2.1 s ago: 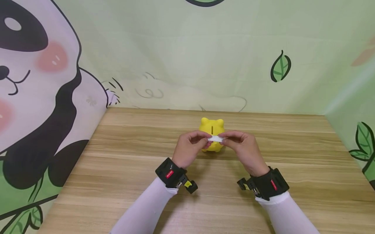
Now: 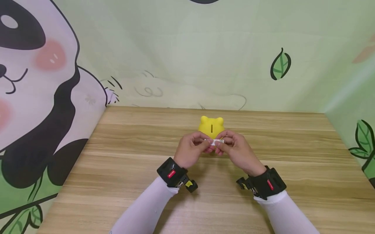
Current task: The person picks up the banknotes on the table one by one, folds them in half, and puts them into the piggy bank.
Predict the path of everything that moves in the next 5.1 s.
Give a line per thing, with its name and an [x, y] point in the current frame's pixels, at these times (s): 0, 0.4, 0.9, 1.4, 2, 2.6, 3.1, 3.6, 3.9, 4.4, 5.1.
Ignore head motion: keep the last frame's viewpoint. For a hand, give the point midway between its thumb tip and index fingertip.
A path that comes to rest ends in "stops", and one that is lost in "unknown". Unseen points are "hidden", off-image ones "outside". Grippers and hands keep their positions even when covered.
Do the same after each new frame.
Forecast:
white printed toy banknote: [215, 142] [216, 141] [213, 140] [215, 138] [213, 138] [214, 139] [215, 139] [222, 131] [227, 131] [229, 132] [218, 130]
right hand: [212, 140] [213, 139] [214, 137] [217, 135] [215, 135] [215, 136] [216, 137] [223, 130] [226, 129] [227, 129] [215, 122]

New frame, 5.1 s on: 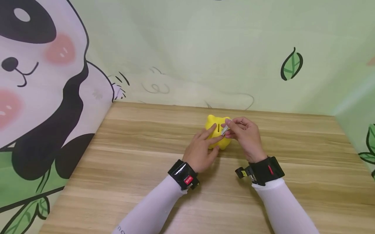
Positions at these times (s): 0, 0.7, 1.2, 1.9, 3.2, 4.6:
white printed toy banknote: [225, 129] [220, 126] [220, 121] [220, 121] hidden hidden
right hand: [223, 122] [216, 118] [215, 120] [212, 120] [213, 125] [216, 125]

